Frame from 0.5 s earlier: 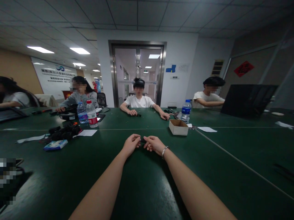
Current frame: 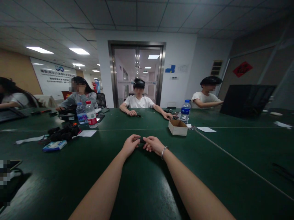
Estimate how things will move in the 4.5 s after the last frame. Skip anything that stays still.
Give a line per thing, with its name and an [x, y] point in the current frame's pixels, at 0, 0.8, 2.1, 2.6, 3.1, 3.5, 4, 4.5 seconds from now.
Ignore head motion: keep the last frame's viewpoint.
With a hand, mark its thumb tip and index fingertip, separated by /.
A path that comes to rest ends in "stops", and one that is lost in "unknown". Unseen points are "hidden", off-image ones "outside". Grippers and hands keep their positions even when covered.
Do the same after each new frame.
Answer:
right hand: [143, 137]/[145, 141] [143, 138]/[145, 141] [143, 137]/[145, 141] [143, 138]/[144, 141] [142, 140]/[144, 141] [143, 140]/[144, 140] [142, 142]/[144, 139] [140, 143]/[141, 140]

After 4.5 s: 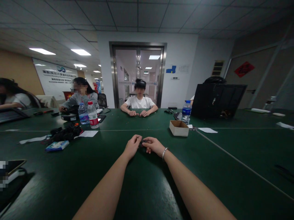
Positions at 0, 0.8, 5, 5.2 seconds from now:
small black USB drive: [142, 144] [144, 142] [149, 140] [150, 140]

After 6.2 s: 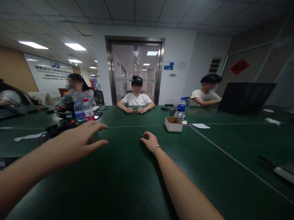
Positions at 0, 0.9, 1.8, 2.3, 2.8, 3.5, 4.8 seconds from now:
left hand: [113, 140]/[113, 128] [139, 136]/[139, 136] [138, 135]/[138, 138] [138, 134]/[137, 139] [138, 134]/[137, 138] [140, 137]/[140, 134] unknown
right hand: [142, 139]/[142, 136] [141, 139]/[139, 135] [141, 137]/[140, 134] [142, 139]/[142, 133] [142, 139]/[142, 133] [142, 133]/[142, 136] [144, 131]/[144, 135]

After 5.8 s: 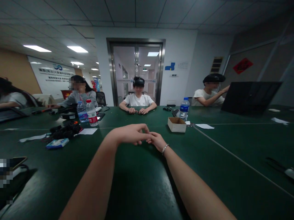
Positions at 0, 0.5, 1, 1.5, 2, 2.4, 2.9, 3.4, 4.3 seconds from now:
left hand: [150, 138]/[147, 135] [141, 135]/[142, 137] [140, 135]/[140, 136] [142, 140]/[141, 134] [141, 138]/[140, 134] [141, 140]/[139, 134] [141, 137]/[140, 138] [142, 140]/[140, 137] [141, 137]/[141, 139]

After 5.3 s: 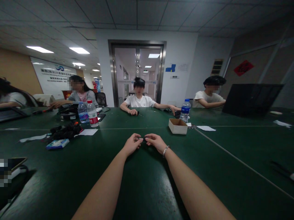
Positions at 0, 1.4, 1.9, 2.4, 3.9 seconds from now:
gold-edged smartphone: [12, 163] [12, 163] [12, 163] [1, 168] outside
left hand: [143, 139]/[141, 138] [140, 137]/[141, 135] [138, 136]/[138, 136] outside outside
right hand: [145, 139]/[145, 137] [144, 141]/[144, 138] [145, 139]/[146, 136] [148, 139]/[148, 137] [151, 143]/[151, 141]

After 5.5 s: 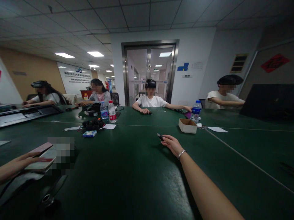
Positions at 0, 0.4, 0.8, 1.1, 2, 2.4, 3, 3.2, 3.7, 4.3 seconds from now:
gold-edged smartphone: [46, 160] [59, 149] hidden hidden hidden hidden hidden hidden hidden hidden
left hand: [44, 154]/[42, 153] [85, 158]/[89, 148] [147, 149]/[146, 138] [158, 136]/[156, 135] [157, 139]/[156, 138] [157, 138]/[155, 137] [156, 137]/[155, 138] [155, 136]/[155, 140] [156, 137]/[156, 136] [157, 137]/[156, 140]

